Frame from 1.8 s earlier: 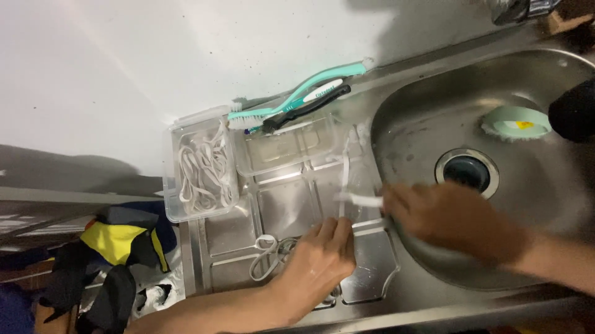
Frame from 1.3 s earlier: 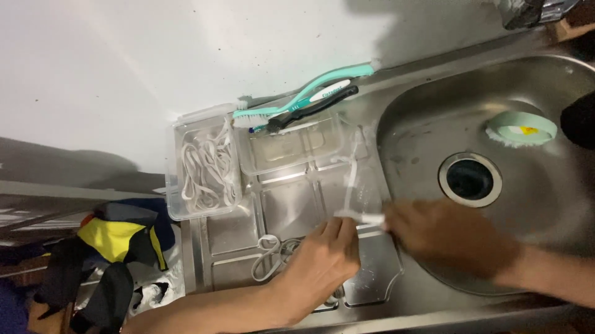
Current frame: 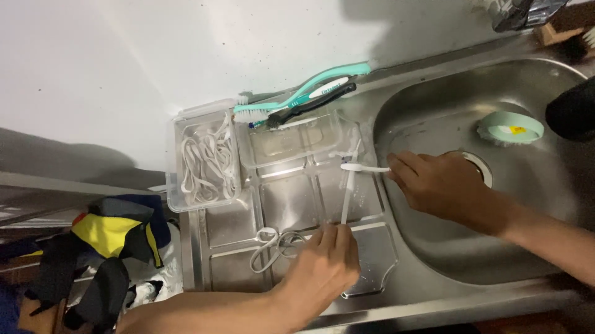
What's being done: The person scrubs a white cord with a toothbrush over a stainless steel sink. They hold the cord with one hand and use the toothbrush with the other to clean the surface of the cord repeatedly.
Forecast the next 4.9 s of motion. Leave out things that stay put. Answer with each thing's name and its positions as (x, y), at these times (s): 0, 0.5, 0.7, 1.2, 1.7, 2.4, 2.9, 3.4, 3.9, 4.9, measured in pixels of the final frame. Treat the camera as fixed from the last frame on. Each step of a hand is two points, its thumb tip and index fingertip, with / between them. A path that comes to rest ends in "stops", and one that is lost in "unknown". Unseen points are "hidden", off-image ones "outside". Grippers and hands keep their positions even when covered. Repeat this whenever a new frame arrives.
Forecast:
white and green toothbrush: (386, 170) (385, 200) (382, 211) (387, 185) (392, 170) (396, 160) (400, 143) (404, 142) (404, 153) (381, 206)
white flat shoelace: (344, 215) (349, 204) (348, 200) (348, 198) (347, 204) (348, 199) (346, 204) (352, 196) (352, 212) (344, 210)
left hand: (330, 246)/(336, 250) (316, 234)/(335, 239) (330, 228)/(342, 236) (336, 221)/(350, 224) (329, 227)/(345, 242) (344, 213)/(347, 232) (333, 227)/(350, 233) (314, 215)/(345, 220) (346, 188)/(338, 190) (352, 229)/(344, 190)
right hand: (393, 171)/(393, 160) (388, 202)/(398, 197) (383, 214)/(400, 205) (383, 189)/(401, 179) (396, 168)/(417, 174) (396, 163)/(418, 166) (396, 147)/(425, 154) (409, 151)/(420, 153) (413, 158)/(406, 145) (391, 209)/(388, 195)

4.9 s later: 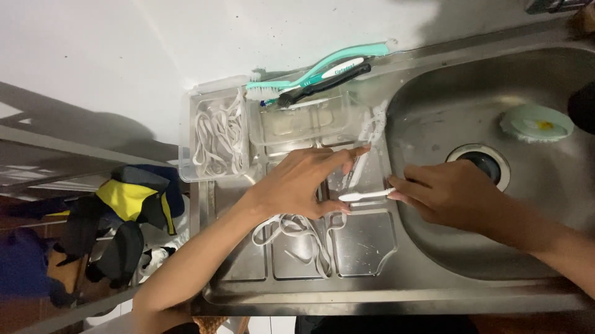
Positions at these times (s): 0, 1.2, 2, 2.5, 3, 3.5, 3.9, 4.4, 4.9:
white and green toothbrush: (385, 193) (400, 156) (401, 162) (393, 162) (381, 181) (385, 177) (410, 135) (379, 182) (390, 187)
white flat shoelace: (346, 193) (336, 201) (343, 181) (342, 183) (343, 184) (343, 183) (335, 183) (340, 174) (350, 186)
left hand: (352, 212)/(347, 173) (305, 188)/(334, 198) (314, 210)/(341, 207) (334, 215)/(343, 214) (333, 214)/(342, 218) (325, 226)/(346, 217) (311, 232)/(342, 211) (316, 203)/(329, 198) (368, 251)/(352, 204)
right hand: (394, 196)/(392, 182) (407, 162)/(426, 187) (432, 169)/(410, 156) (414, 162)/(406, 158) (391, 182)/(382, 169) (409, 183)/(395, 172) (422, 138)/(426, 138) (403, 187)/(375, 171) (398, 196)/(411, 194)

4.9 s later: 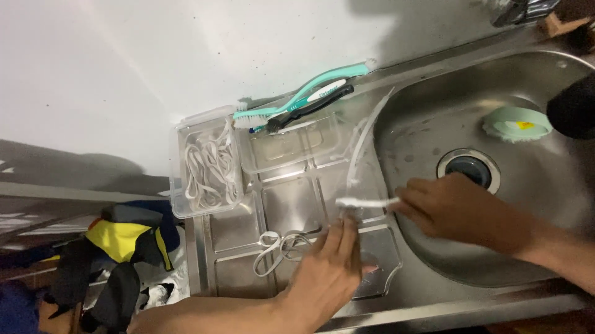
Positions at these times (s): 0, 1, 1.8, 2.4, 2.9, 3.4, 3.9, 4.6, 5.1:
white and green toothbrush: (386, 202) (395, 185) (400, 164) (380, 187) (375, 209) (378, 212) (374, 213) (379, 215) (374, 226)
white flat shoelace: (347, 206) (344, 210) (341, 213) (328, 200) (339, 199) (336, 205) (335, 206) (335, 203) (330, 215)
left hand: (372, 270)/(351, 224) (330, 232)/(343, 237) (331, 238)/(341, 251) (309, 245)/(340, 230) (335, 218)/(323, 215) (328, 221)/(324, 232) (326, 220)/(322, 236) (329, 222)/(324, 233) (330, 253)/(335, 268)
right hand: (395, 210)/(407, 207) (412, 191)/(406, 173) (409, 171)/(413, 154) (381, 194)/(395, 178) (392, 215)/(378, 199) (383, 219)/(389, 202) (375, 223)/(397, 225) (381, 226)/(387, 197) (379, 235)/(385, 213)

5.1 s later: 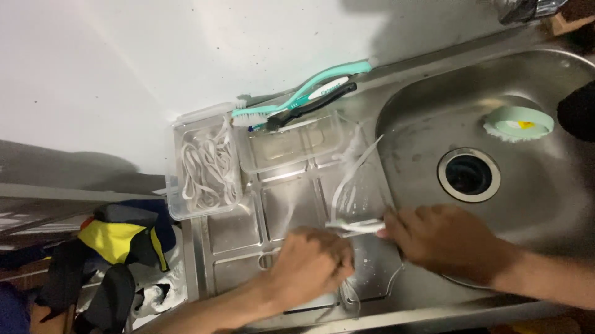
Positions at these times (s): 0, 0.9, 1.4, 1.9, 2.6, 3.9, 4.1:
white and green toothbrush: (377, 226) (384, 215) (394, 162) (400, 179) (397, 178) (399, 166) (384, 188)
white flat shoelace: (333, 215) (342, 218) (350, 228) (350, 226) (344, 228) (319, 218) (326, 228)
left hand: (333, 254)/(338, 269) (341, 248)/(338, 258) (335, 251)/(333, 266) (328, 252)/(333, 267) (337, 246)/(336, 256) (311, 233)/(301, 253) (316, 226)/(317, 239)
right hand: (382, 236)/(389, 213) (384, 223)/(397, 199) (396, 172)/(420, 161) (420, 184)/(409, 171) (403, 185)/(406, 183) (407, 175)/(402, 179) (396, 197)/(382, 184)

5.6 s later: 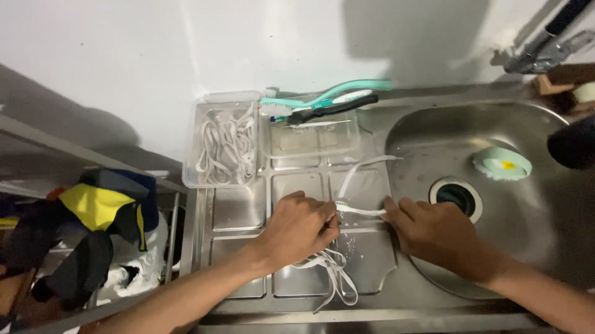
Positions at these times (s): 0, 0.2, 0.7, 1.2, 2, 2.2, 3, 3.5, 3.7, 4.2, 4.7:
white and green toothbrush: (382, 213) (388, 194) (384, 210) (392, 190) (387, 204) (389, 206) (392, 194) (416, 169) (402, 190) (400, 182) (389, 205)
white flat shoelace: (339, 201) (340, 209) (343, 200) (347, 200) (350, 197) (353, 197) (351, 191) (350, 194) (348, 197) (349, 205) (336, 201)
left hand: (332, 218)/(320, 228) (329, 221)/(328, 230) (339, 216)/(335, 219) (340, 224)/(338, 220) (353, 229)/(349, 229) (352, 226)/(349, 229) (353, 233)/(341, 230) (335, 229)/(341, 222) (334, 232)/(344, 227) (342, 240)/(347, 229) (352, 240)/(346, 233)
right hand: (397, 216)/(384, 205) (414, 196)/(396, 186) (391, 215)/(390, 205) (400, 195)/(406, 182) (390, 211)/(394, 196) (394, 209)/(399, 197) (393, 201)/(398, 188) (424, 177)/(426, 163) (409, 197)/(407, 181) (408, 189)/(406, 174) (391, 206)/(404, 204)

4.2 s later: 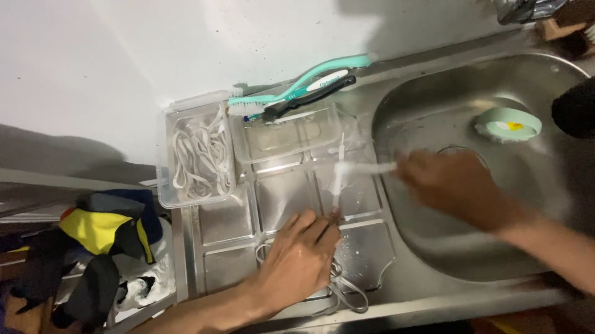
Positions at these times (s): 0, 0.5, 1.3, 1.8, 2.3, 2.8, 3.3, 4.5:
white and green toothbrush: (390, 167) (379, 197) (395, 171) (394, 168) (361, 186) (348, 189) (348, 189) (383, 191)
white flat shoelace: (336, 203) (320, 202) (337, 206) (335, 205) (334, 205) (335, 188) (336, 194) (334, 200)
left hand: (331, 242)/(335, 230) (342, 243)/(335, 235) (332, 242)/(338, 224) (329, 246)/(335, 228) (319, 250)/(332, 235) (328, 235)/(329, 226) (330, 231)/(333, 222) (339, 229)/(334, 229)
right hand: (401, 173)/(396, 157) (382, 198)/(395, 193) (404, 175)/(413, 172) (396, 173)/(402, 162) (386, 191)/(366, 177) (466, 263)/(476, 269) (475, 265)/(452, 259) (391, 198)/(409, 197)

